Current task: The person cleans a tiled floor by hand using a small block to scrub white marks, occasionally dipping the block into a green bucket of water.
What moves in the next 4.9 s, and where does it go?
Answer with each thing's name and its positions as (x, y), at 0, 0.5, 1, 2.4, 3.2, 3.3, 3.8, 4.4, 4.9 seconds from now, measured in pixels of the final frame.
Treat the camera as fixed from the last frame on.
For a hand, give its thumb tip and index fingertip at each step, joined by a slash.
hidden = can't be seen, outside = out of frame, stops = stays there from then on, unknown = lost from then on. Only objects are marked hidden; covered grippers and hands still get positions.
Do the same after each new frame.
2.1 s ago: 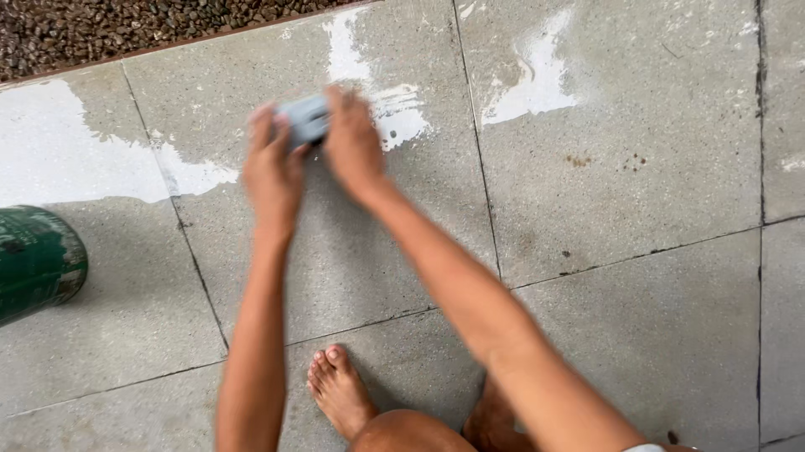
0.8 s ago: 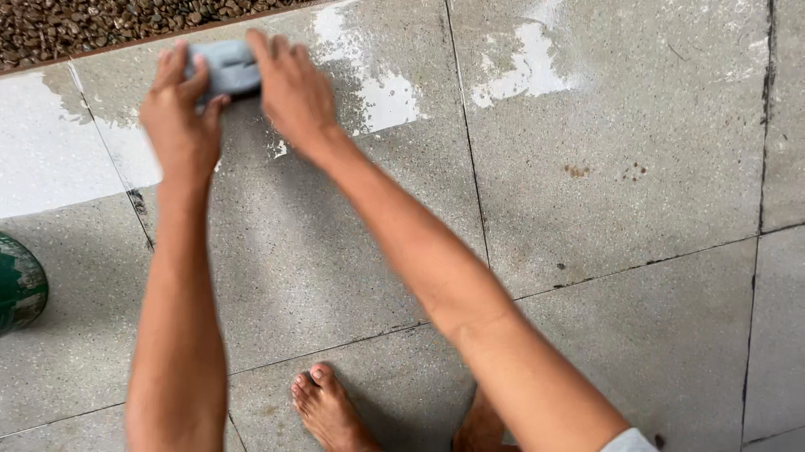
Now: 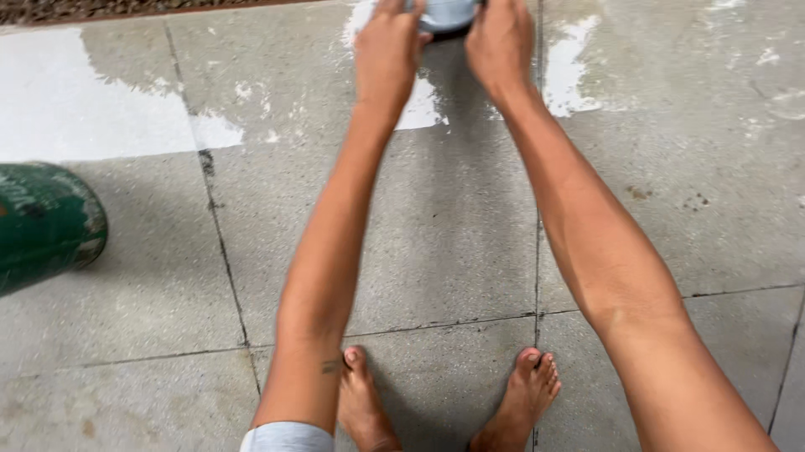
grey-blue scrub brush block: (448, 15) (405, 34) (434, 78) (169, 210) (457, 156) (366, 165) (297, 186) (392, 176) (286, 218)
left hand: (434, 41)/(428, 4) (392, 65)/(389, 36) (422, 96)/(417, 87) (183, 241)/(156, 212) (443, 182)/(443, 147) (349, 202)/(354, 192) (286, 208)/(286, 188) (370, 211)/(372, 189) (294, 252)/(276, 234)
right hand: (485, 3)/(478, 2) (440, 41)/(430, 15) (477, 89)/(463, 64) (202, 213)/(179, 195) (483, 172)/(483, 156) (402, 180)/(395, 158) (339, 190)/(320, 160) (421, 191)/(437, 170) (329, 222)/(310, 201)

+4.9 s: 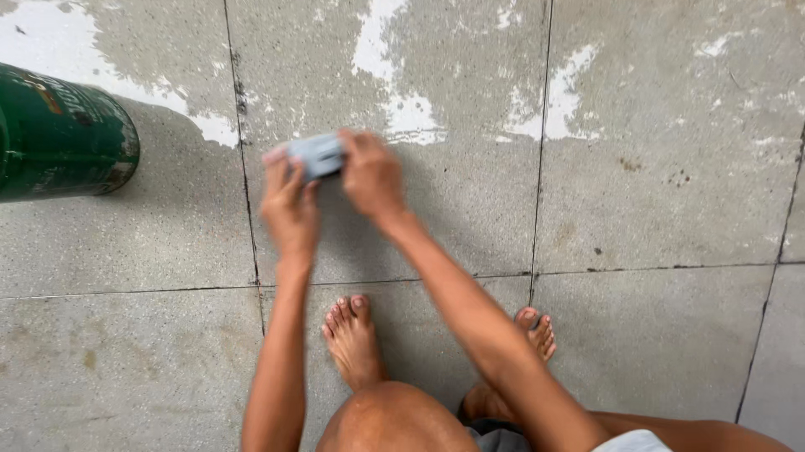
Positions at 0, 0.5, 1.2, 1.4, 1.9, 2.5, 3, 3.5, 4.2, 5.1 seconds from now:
grey-blue scrub brush block: (317, 156) (488, 140) (454, 166) (532, 173) (249, 226) (508, 198) (277, 221) (514, 211) (394, 241) (343, 260)
left hand: (320, 190)/(306, 169) (457, 161)/(475, 143) (438, 194)/(437, 174) (508, 192)/(520, 170) (251, 256)/(239, 239) (480, 218)/(498, 202) (276, 252)/(266, 236) (487, 235)/(499, 219) (386, 271)/(386, 255) (335, 287)/(319, 256)
right hand: (356, 163)/(340, 142) (508, 157)/(521, 141) (470, 181)/(484, 161) (550, 187)/(562, 174) (284, 233)/(275, 213) (525, 214)/(543, 202) (305, 231)/(300, 205) (533, 228)/(544, 214) (435, 246)/(425, 239) (379, 266)/(370, 257)

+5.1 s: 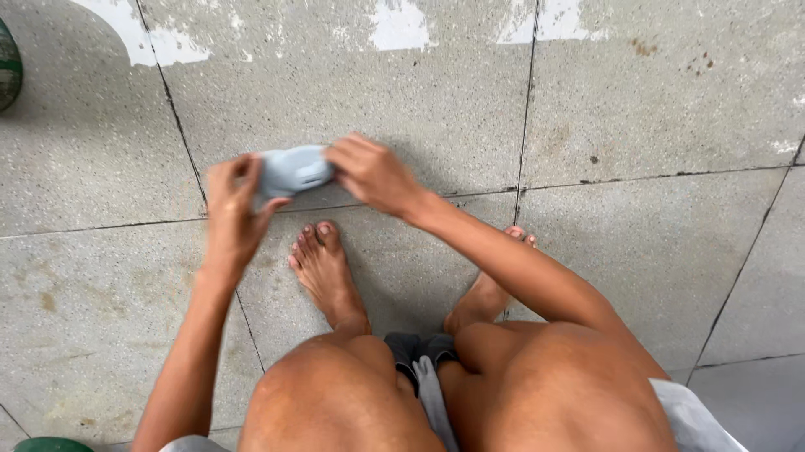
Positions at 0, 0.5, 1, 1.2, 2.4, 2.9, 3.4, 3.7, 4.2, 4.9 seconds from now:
grey-blue scrub brush block: (293, 172) (515, 137) (258, 182) (358, 160) (554, 151) (342, 188) (587, 150) (516, 134) (458, 105) (312, 98)
left hand: (287, 204)/(262, 168) (483, 167)/(496, 126) (256, 218)/(229, 183) (346, 191)/(329, 160) (519, 180)/(528, 144) (330, 221)/(314, 190) (556, 174)/(562, 144) (488, 165)/(482, 140) (444, 143)/(428, 121) (306, 143)/(283, 108)
right hand: (337, 178)/(324, 167) (539, 167)/(545, 149) (304, 185)/(286, 174) (399, 174)/(392, 151) (575, 173)/(586, 154) (376, 202)/(370, 184) (606, 173)/(617, 153) (536, 154)/(551, 128) (492, 114)/(489, 85) (351, 112)/(343, 78)

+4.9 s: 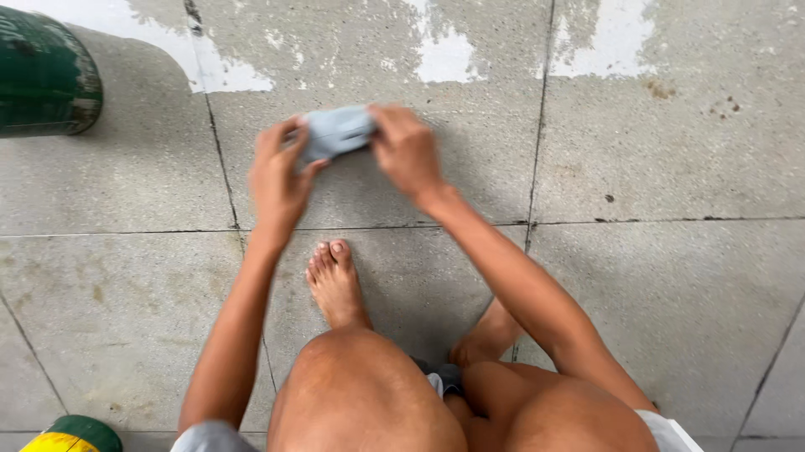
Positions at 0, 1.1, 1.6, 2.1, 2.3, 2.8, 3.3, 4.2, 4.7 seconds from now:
grey-blue scrub brush block: (336, 132) (283, 53) outside outside outside outside outside outside (424, 20)
left hand: (327, 171)/(310, 140) (280, 95)/(259, 67) (463, 28)/outside outside outside outside outside outside (401, 65)/(396, 26)
right hand: (370, 145)/(364, 116) (321, 63)/(314, 45) (518, 11)/outside outside outside outside outside outside (469, 24)/outside

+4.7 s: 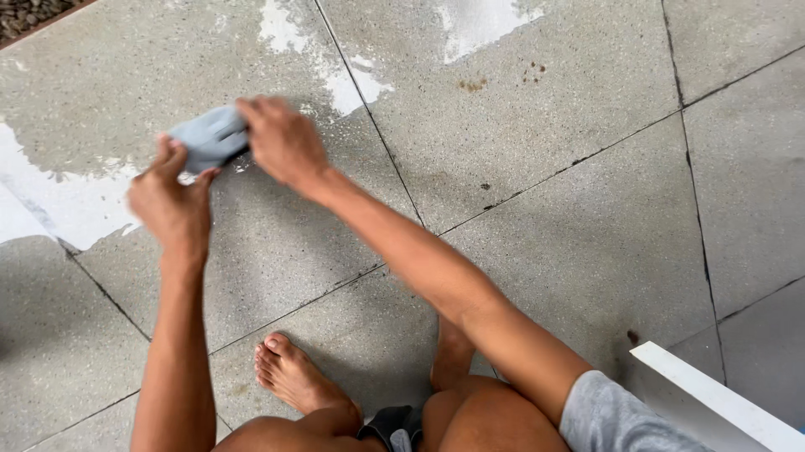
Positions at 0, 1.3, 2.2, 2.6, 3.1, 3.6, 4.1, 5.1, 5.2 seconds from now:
grey-blue scrub brush block: (209, 138) (462, 169) (426, 196) (449, 170) (389, 182) (311, 45) (342, 99) (269, 123) (274, 124)
green bucket: outside outside outside outside outside (348, 63) (344, 96) (274, 109) (274, 111)
left hand: (219, 176)/(192, 151) (445, 203)/(435, 187) (400, 243)/(395, 224) (412, 213)/(416, 185) (377, 227)/(334, 175) (324, 108)/outside (347, 147)/(302, 78) (276, 174)/(211, 105) (282, 179)/(226, 111)
right hand: (243, 126)/(230, 104) (495, 170)/(491, 148) (470, 203)/(467, 173) (491, 181)/(494, 157) (448, 199)/(449, 176) (375, 45)/(390, 10) (391, 99)/(388, 84) (322, 126)/(320, 98) (325, 132)/(326, 101)

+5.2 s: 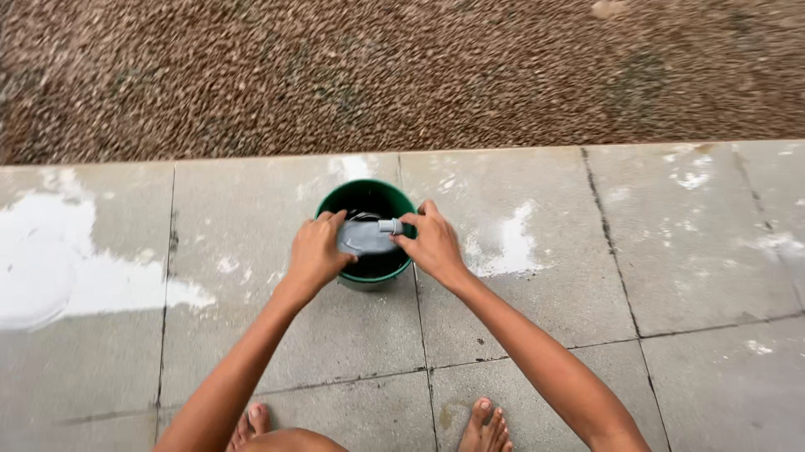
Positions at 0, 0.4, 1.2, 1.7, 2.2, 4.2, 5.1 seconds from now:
grey-blue scrub brush block: (369, 236) (364, 249) (411, 198) (522, 181) (441, 160) (515, 153) hidden
green bucket: (366, 234) (366, 231) (393, 218) stops
left hand: (354, 270)/(345, 222) (348, 249)/(341, 237) (400, 208)/(391, 186) (493, 204)/(493, 170) (415, 177)/(416, 152) (498, 180)/(503, 156) (551, 170)/(549, 159)
right hand: (396, 248)/(402, 234) (387, 238)/(384, 237) (441, 190)/(433, 179) (540, 180)/(539, 171) (462, 159)/(461, 147) unknown

